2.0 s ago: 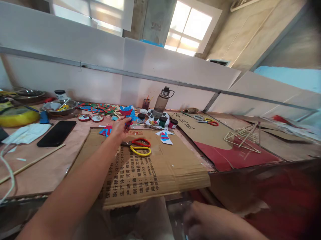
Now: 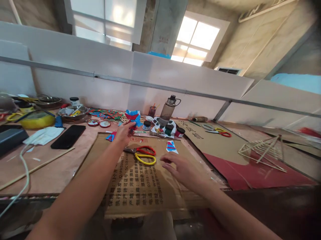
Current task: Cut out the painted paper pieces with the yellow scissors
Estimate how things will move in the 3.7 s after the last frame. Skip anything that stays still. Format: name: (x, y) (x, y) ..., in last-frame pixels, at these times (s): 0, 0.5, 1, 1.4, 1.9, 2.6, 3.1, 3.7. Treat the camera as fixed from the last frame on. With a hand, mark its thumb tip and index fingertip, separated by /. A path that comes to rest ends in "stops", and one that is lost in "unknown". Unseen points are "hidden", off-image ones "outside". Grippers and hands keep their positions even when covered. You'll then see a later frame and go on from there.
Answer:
scissors with yellow and red handles: (142, 154) (139, 156) (158, 127) (161, 128) (164, 129) (153, 135) (150, 137) (150, 138)
large red and blue painted paper piece: (133, 119) (130, 114) (137, 116) (145, 125) (150, 123) (136, 118) stops
left hand: (136, 123)/(132, 122) (133, 116)/(126, 117) (139, 119)/(132, 119) (148, 129)/(143, 125) (145, 121)/(141, 125) (140, 118)/(134, 120) (138, 119)/(133, 120) (137, 119)/(132, 120)
right hand: (162, 163)/(157, 161) (147, 163)/(139, 153) (152, 127)/(155, 121) (152, 123)/(157, 122) (157, 122)/(163, 121) (143, 132)/(145, 132) (142, 134)/(142, 137) (142, 134)/(144, 139)

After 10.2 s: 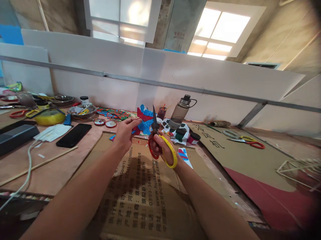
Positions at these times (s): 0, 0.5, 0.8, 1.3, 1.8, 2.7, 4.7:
left hand: (147, 119)/(139, 121) (150, 121)/(142, 123) (150, 122)/(142, 123) (151, 122)/(145, 122) (148, 121)/(141, 122) (150, 122)/(142, 122) (154, 128)/(148, 123)

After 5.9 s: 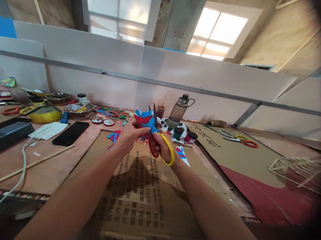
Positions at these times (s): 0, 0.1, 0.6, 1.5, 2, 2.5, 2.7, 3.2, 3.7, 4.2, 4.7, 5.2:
large red and blue painted paper piece: (145, 122) (145, 122) (146, 120) (144, 117) (142, 119) (141, 119) (142, 119) (142, 118) (142, 118) (140, 117) stops
left hand: (154, 129)/(148, 122) (154, 129)/(149, 122) (152, 127)/(143, 121) (142, 118)/(139, 123) (146, 121)/(142, 124) (145, 122)/(143, 124) (145, 122)/(142, 124) (145, 122)/(142, 124) (145, 121)/(142, 123) (144, 120)/(140, 122) (144, 117)/(136, 121) (142, 117)/(134, 120)

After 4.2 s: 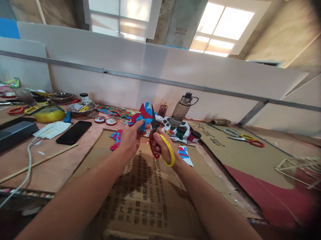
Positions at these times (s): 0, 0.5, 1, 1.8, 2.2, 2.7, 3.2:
left hand: (146, 118)/(142, 121) (146, 116)/(138, 120) (144, 116)/(137, 119) (142, 116)/(135, 118) (142, 115)/(135, 117) (142, 115)/(135, 118) (139, 115)/(132, 117)
right hand: (152, 132)/(153, 137) (152, 133)/(152, 138) (151, 133)/(152, 140) (148, 136)/(151, 144) (146, 138)/(143, 136) (147, 137)/(148, 143) (148, 135)/(149, 141)

